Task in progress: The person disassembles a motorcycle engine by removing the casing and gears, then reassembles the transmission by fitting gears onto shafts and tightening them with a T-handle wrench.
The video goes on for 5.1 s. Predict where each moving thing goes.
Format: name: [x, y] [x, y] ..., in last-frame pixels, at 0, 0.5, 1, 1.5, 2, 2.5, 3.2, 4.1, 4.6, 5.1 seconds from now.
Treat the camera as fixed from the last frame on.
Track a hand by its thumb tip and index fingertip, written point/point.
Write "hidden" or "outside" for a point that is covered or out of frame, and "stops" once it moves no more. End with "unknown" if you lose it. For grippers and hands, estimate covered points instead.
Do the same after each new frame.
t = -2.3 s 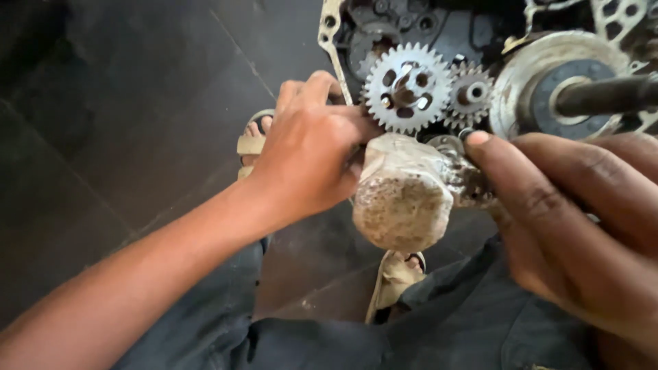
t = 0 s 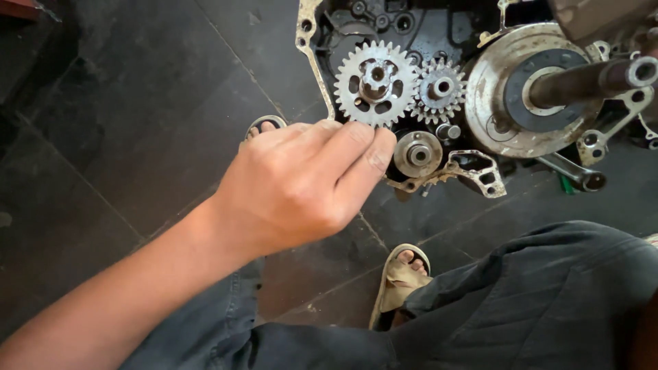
metal hammer: hidden hidden [564, 23] [527, 25] [513, 23] [496, 18] [482, 7] outside [511, 43] [533, 141]
left hand: [362, 157]/[382, 130] [372, 143]/[383, 126] [371, 148]/[387, 130] [380, 158]/[389, 135] [375, 156]/[377, 133] [375, 151]/[369, 139] [365, 146]/[365, 124] [417, 175]/[344, 125] [409, 164]/[340, 120] [407, 168]/[335, 124]

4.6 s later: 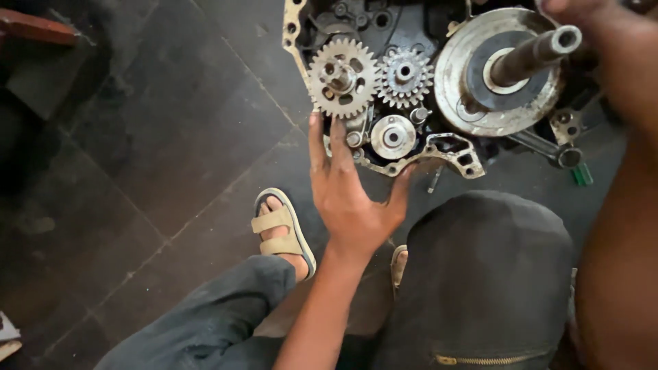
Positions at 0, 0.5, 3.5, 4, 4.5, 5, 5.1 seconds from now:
metal hammer: [489, 58] [489, 142] hidden [572, 182] [543, 195] [541, 229] [541, 229]
left hand: [407, 164]/[341, 123] [405, 168]/[337, 127] [407, 171]/[336, 128] [438, 170]/[360, 130] [461, 170]/[379, 126] [444, 187]/[381, 125] [435, 189]/[385, 118]

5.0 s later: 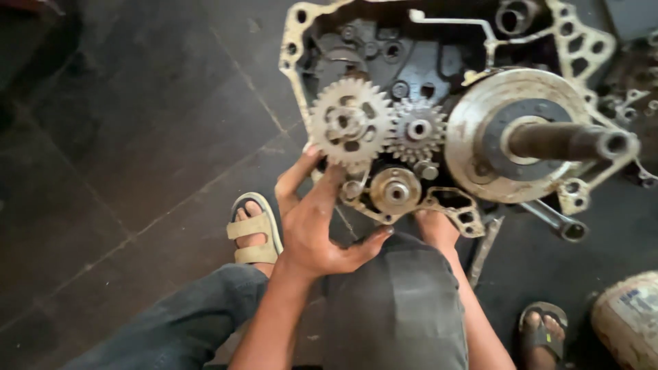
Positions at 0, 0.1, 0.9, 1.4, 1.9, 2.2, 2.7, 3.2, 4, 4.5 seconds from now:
T-handle wrench: hidden hidden [475, 229] [482, 247] [498, 283] [517, 328] [482, 361] [418, 341] [411, 368] [401, 353]
left hand: [386, 223]/[328, 162] [376, 226]/[332, 155] [348, 202]/[327, 181] [323, 273]/[251, 151] [328, 246]/[321, 131] [336, 239]/[332, 129] [331, 225]/[335, 132] [334, 215]/[329, 134] [333, 213]/[328, 139] [331, 214]/[325, 137]
right hand: [419, 201]/[429, 198] [418, 200]/[426, 198] [466, 234]/[454, 236] unknown

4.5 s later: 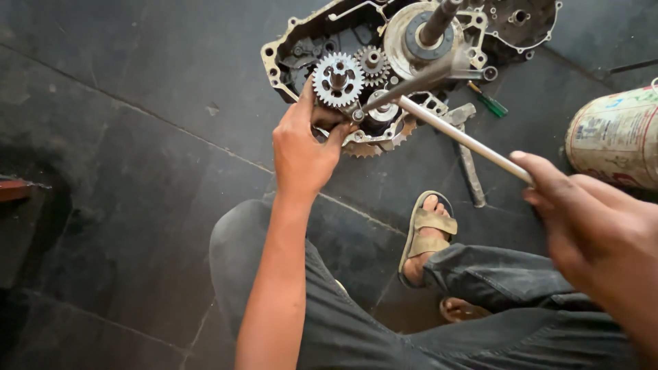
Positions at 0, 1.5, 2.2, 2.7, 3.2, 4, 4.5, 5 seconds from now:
T-handle wrench: [437, 123] [456, 121] [441, 112] [443, 113] [436, 117] [429, 130] [443, 116] [479, 92]
right hand: [540, 202]/[522, 153] [536, 202]/[520, 153] [543, 196]/[522, 151] [545, 193]/[522, 150] [532, 189]/[513, 150] [528, 196]/[503, 159] [540, 199]/[521, 161] [525, 189]/[513, 155]

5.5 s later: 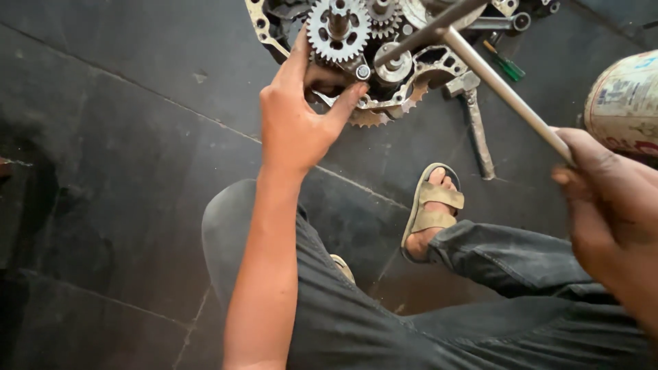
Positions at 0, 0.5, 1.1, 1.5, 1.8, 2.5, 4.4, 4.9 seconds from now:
T-handle wrench: [483, 70] [475, 56] [476, 69] [473, 61] [509, 56] [485, 77] hidden hidden
large silver slotted gear: [338, 29] [338, 29] [338, 29] [338, 29] [338, 29] [338, 29] [366, 14] [370, 26]
left hand: [362, 88]/[314, 13] [363, 89]/[322, 18] [366, 87]/[324, 15] [362, 88]/[318, 18] [365, 88]/[321, 20] [364, 86]/[317, 24] [373, 82]/[318, 15] [342, 45]/[294, 20]
right hand: [565, 167]/[558, 128] [553, 163]/[553, 126] [550, 172]/[549, 133] [552, 168]/[551, 132] [558, 172]/[554, 133] [561, 177]/[559, 141] unknown

